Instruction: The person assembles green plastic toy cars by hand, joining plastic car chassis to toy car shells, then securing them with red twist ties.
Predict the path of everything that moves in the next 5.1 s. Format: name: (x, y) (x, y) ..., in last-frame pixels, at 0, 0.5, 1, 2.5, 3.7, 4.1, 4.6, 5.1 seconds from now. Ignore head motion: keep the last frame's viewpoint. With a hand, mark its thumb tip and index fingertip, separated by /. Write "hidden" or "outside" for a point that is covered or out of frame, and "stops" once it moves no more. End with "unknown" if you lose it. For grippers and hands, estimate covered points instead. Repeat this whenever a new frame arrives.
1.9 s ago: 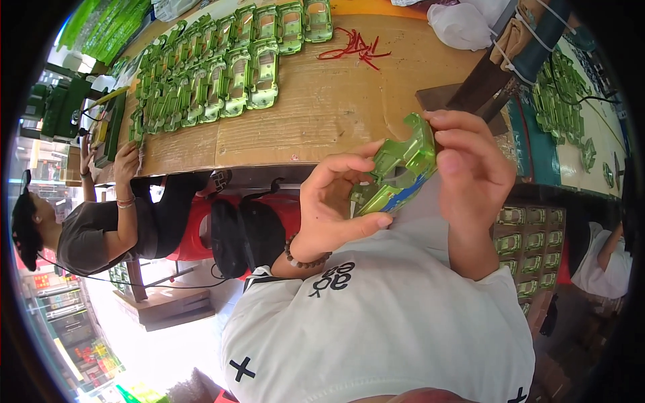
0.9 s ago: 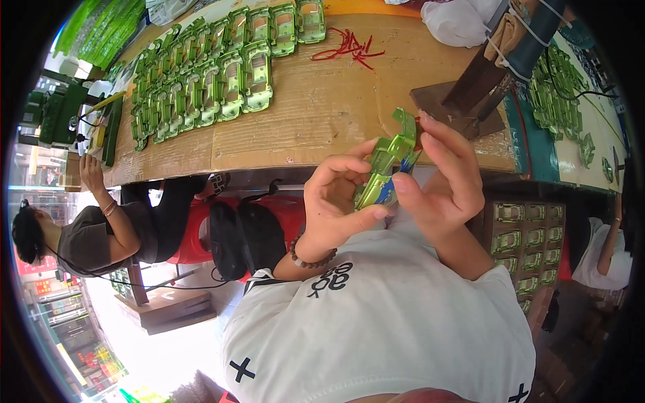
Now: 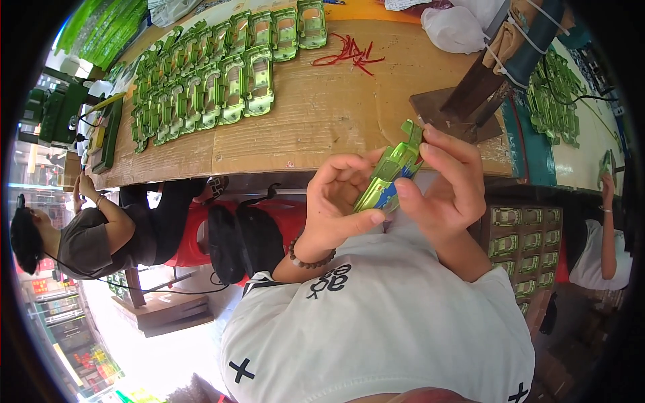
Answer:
green toy car shell: (391, 171) (401, 181) (405, 180) (393, 194) (486, 174) (494, 169) stops
red plastic strip: (420, 153) hidden hidden (428, 180) hidden hidden hidden hidden
left hand: (382, 221)/(367, 163) (389, 233)/(373, 180) (393, 229)/(377, 175) (383, 237)/(364, 196) (388, 131)/(370, 96) (394, 138)/(390, 117) unknown
right hand: (392, 182)/(425, 148) (404, 199)/(439, 154) (408, 193)/(446, 157) (400, 233)/(426, 195) (491, 141)/(465, 137) (493, 129)/(453, 126) (496, 130)/(460, 124) (499, 131)/(459, 126)

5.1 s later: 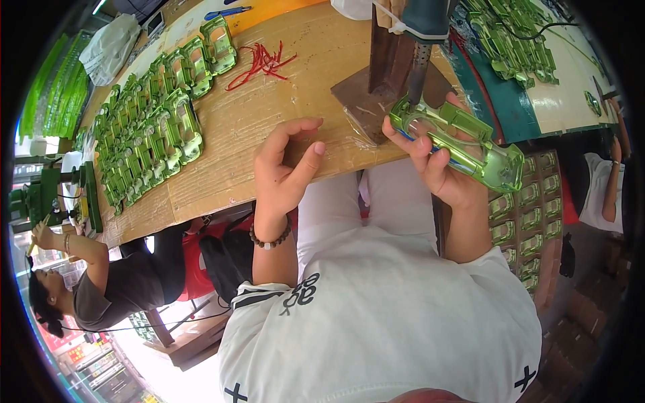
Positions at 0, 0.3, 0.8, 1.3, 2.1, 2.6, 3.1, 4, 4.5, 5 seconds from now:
green toy car shell: (456, 142) (448, 148) (450, 146) (450, 148) (446, 147) (494, 224) hidden hidden hidden hidden
green toy car shell: (184, 127) (184, 127) (184, 127) (184, 127) (184, 127) hidden hidden (239, 133) (230, 164) (283, 209)
red plastic strip: hidden hidden hidden hidden hidden hidden hidden hidden (254, 95) (300, 166)
right hand: (449, 94)/(391, 107) (449, 98)/(400, 109) (459, 90)/(418, 100) (460, 97)/(414, 101) (451, 96)/(411, 103) (512, 223)/(500, 195) (563, 250)/(568, 250) (290, 67)/(296, 70) (282, 98)/(268, 93) (318, 158)/(292, 150)

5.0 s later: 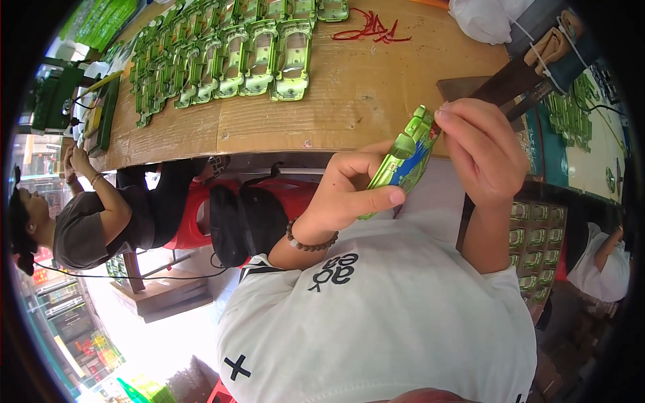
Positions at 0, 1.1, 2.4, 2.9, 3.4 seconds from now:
green toy car shell: (403, 161) (425, 188) (436, 199) (462, 178) (508, 184)
red plastic strip: (435, 128) (479, 164) (448, 152) hidden hidden
left hand: (401, 195)/(387, 193) (392, 216)/(411, 198) (364, 178)/(435, 189) (437, 220)/(431, 175) (411, 122)/(396, 80)
right hand: (446, 129)/(447, 111) (472, 188)/(483, 141) (460, 214)/(466, 181) (448, 190)/(476, 147) (510, 154)/(488, 141)

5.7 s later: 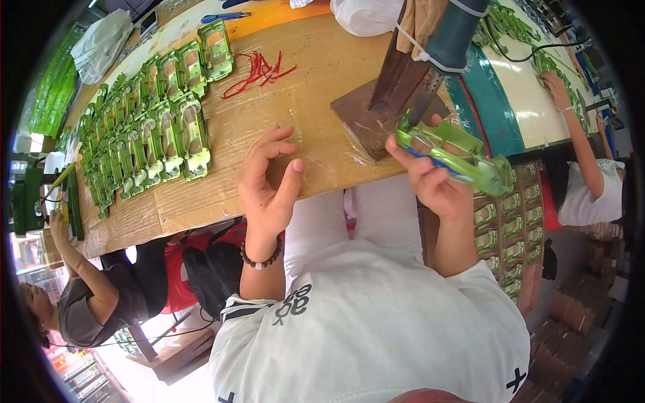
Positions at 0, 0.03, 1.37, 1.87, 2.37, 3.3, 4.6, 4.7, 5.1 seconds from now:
green toy car shell: (453, 156) (449, 157) (449, 164) (451, 160) (464, 235) hidden hidden hidden hidden
green toy car shell: (192, 136) (192, 136) (192, 136) (192, 136) hidden hidden (223, 138) (220, 137) (237, 194)
red plastic strip: hidden hidden hidden hidden hidden hidden (294, 104) (298, 112) (279, 144)
left hand: (298, 162)/(291, 149) (298, 162)/(291, 149) (296, 160)/(290, 149) (295, 163)/(289, 151) (253, 155)/(259, 141) (272, 131)/(250, 108) (233, 155)/(213, 149) (236, 157)/(215, 153) (264, 216)/(237, 211)
right hand: (437, 120)/(399, 122) (437, 119)/(398, 121) (456, 120)/(425, 122) (455, 123)/(420, 115) (484, 217)/(463, 205) (536, 268)/(540, 267) (312, 102)/(312, 103) (313, 106)/(310, 105) (299, 148)/(276, 133)

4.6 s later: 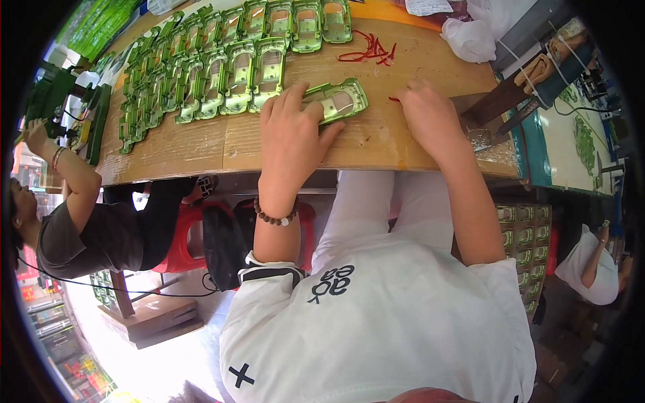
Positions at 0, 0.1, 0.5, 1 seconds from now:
green toy car shell: (335, 103) (330, 101) (357, 155) (410, 174)
red plastic strip: (394, 99) (397, 107) (396, 126) hidden
left hand: (334, 123)/(316, 110) (335, 125)/(315, 115) (367, 184)/(338, 173) (401, 212)/(385, 196)
right hand: (412, 103)/(409, 103) (412, 106)/(409, 105) (410, 135)/(400, 115) (440, 167)/(442, 149)

